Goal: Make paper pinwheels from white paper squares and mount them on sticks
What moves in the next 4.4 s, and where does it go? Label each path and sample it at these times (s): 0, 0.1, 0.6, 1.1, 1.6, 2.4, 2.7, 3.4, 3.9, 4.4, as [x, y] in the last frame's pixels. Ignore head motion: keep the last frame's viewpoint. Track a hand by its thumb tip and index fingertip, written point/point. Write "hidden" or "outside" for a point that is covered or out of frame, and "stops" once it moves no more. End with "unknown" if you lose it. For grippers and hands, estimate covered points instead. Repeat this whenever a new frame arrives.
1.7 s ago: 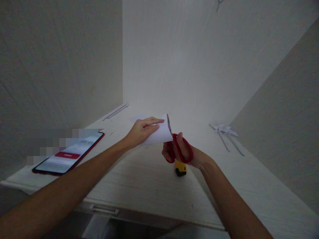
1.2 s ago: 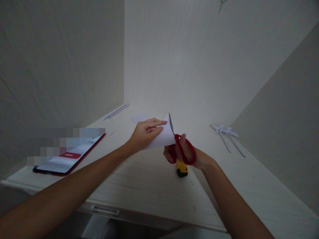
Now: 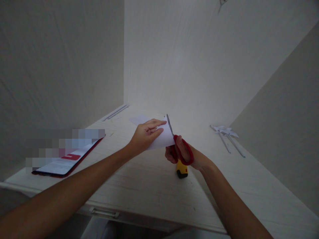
white paper square: [163, 135] [163, 135] [163, 135] [163, 135] [163, 135] [162, 136] [162, 136] [159, 131] [155, 124] [164, 135]
red-handled scissors: [176, 143] [176, 143] [176, 143] [176, 142] [175, 142] [175, 141] [175, 141] [199, 138] [196, 144] [202, 149]
left hand: [164, 129]/[168, 123] [164, 129]/[168, 123] [164, 129]/[167, 123] [164, 129]/[167, 123] [163, 129]/[167, 123] [164, 129]/[167, 124] [163, 129]/[167, 124] [159, 127]/[163, 123] [155, 126]/[156, 118] [166, 135]/[167, 132]
right hand: [180, 136]/[174, 160] [180, 136]/[173, 160] [176, 137]/[171, 157] [174, 137]/[173, 156] [173, 136]/[172, 153] [171, 136]/[170, 153] [170, 137]/[171, 154] [197, 140]/[201, 141] [196, 145]/[199, 144] [174, 133]/[172, 138]

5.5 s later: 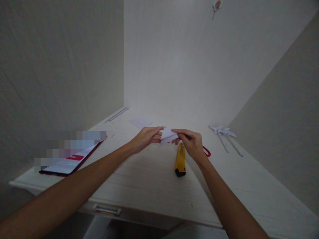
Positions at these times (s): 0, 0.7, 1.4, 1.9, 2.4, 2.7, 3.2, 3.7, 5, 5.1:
left hand: [162, 128]/[169, 130] [166, 134]/[168, 139] [166, 137]/[170, 133] [167, 137]/[171, 133] [165, 137]/[168, 137] [167, 136]/[164, 135] [166, 135]/[166, 139] stops
right hand: [177, 133]/[171, 131] [174, 139]/[166, 135] [171, 135]/[170, 127] stops

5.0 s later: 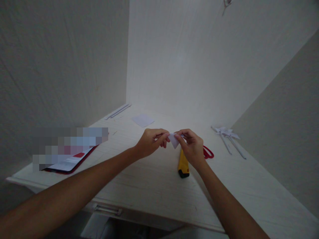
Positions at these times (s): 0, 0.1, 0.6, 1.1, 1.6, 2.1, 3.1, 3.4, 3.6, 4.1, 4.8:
left hand: [169, 135]/[171, 141] [169, 134]/[169, 140] [167, 136]/[164, 143] [165, 131]/[165, 138] [167, 132]/[166, 138] [166, 132]/[165, 139] [168, 136]/[165, 144] [168, 133]/[167, 141] [167, 133]/[167, 141] [167, 133]/[166, 141] [166, 134]/[163, 141]
right hand: [176, 136]/[177, 136] [176, 136]/[176, 136] [175, 141]/[175, 143] [176, 135]/[174, 129] [175, 136]/[173, 135] [176, 137]/[178, 134] [174, 140]/[177, 139] [175, 136]/[173, 134] [175, 137]/[174, 135] [176, 136]/[175, 136] [170, 141]/[169, 145]

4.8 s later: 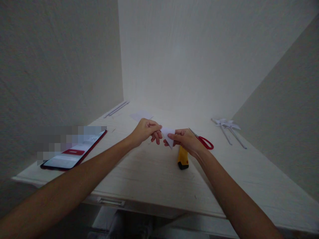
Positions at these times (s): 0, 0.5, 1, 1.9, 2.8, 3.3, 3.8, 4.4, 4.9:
white paper square: [167, 135] [166, 135] [165, 135] [166, 129] [165, 147] [163, 145] [159, 140] [162, 138] [167, 127]
left hand: [164, 128]/[161, 135] [161, 127]/[159, 134] [160, 125]/[158, 132] [162, 121]/[159, 129] [166, 138]/[159, 145] [167, 135]/[161, 145] [165, 132]/[155, 141] [165, 132]/[157, 139] [169, 130]/[170, 133]
right hand: [167, 135]/[167, 139] [165, 140]/[166, 143] [165, 143]/[167, 145] [169, 128]/[165, 132] [161, 141]/[159, 147] [162, 142]/[164, 151] [164, 150]/[167, 153] [166, 140]/[162, 134] [170, 129]/[172, 136]

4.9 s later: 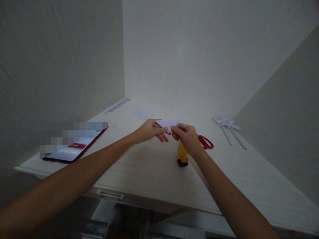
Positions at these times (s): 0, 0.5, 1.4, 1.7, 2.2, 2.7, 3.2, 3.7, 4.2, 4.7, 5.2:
white paper square: [168, 124] [168, 125] [165, 126] [166, 125] [161, 126] [161, 138] [160, 138] [164, 133] [166, 133] [167, 128] [170, 130]
left hand: [170, 127]/[170, 130] [168, 123]/[168, 135] [170, 126]/[174, 136] [168, 127]/[168, 137] [167, 132]/[167, 138] [166, 141]/[160, 152] [164, 127]/[160, 134] [165, 127]/[162, 132] [166, 128]/[166, 125] [167, 128]/[167, 122] [167, 126]/[168, 126]
right hand: [171, 126]/[173, 133] [170, 127]/[173, 133] [164, 132]/[162, 140] [168, 129]/[171, 128] [168, 130]/[167, 135] [163, 131]/[163, 136] [162, 133]/[164, 139] [166, 129]/[169, 136] [168, 127]/[171, 134] [170, 126]/[168, 124] [174, 127]/[170, 123]

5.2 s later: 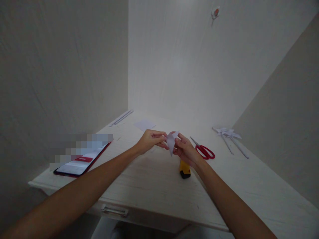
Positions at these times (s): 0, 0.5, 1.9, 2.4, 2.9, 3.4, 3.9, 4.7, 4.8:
white paper square: [171, 141] [171, 144] [168, 133] [168, 133] [166, 135] [164, 133] [166, 129] [159, 122] [158, 121]
red-handled scissors: [201, 149] [201, 149] [201, 149] [201, 149] [201, 149] [201, 149] [201, 149] [200, 145] [202, 140]
left hand: [168, 138]/[169, 138] [168, 150]/[169, 146] [168, 135]/[168, 138] [167, 135]/[168, 137] [162, 128]/[164, 133] [160, 130]/[157, 121] [164, 137]/[164, 125] [155, 130]/[156, 119] [154, 129]/[156, 117]
right hand: [174, 139]/[171, 135] [174, 139]/[171, 136] [172, 139]/[170, 133] [174, 136]/[169, 134] [172, 143]/[174, 132] [174, 141]/[168, 138] [172, 141]/[166, 138] [199, 146]/[204, 146] [201, 141]/[203, 142]

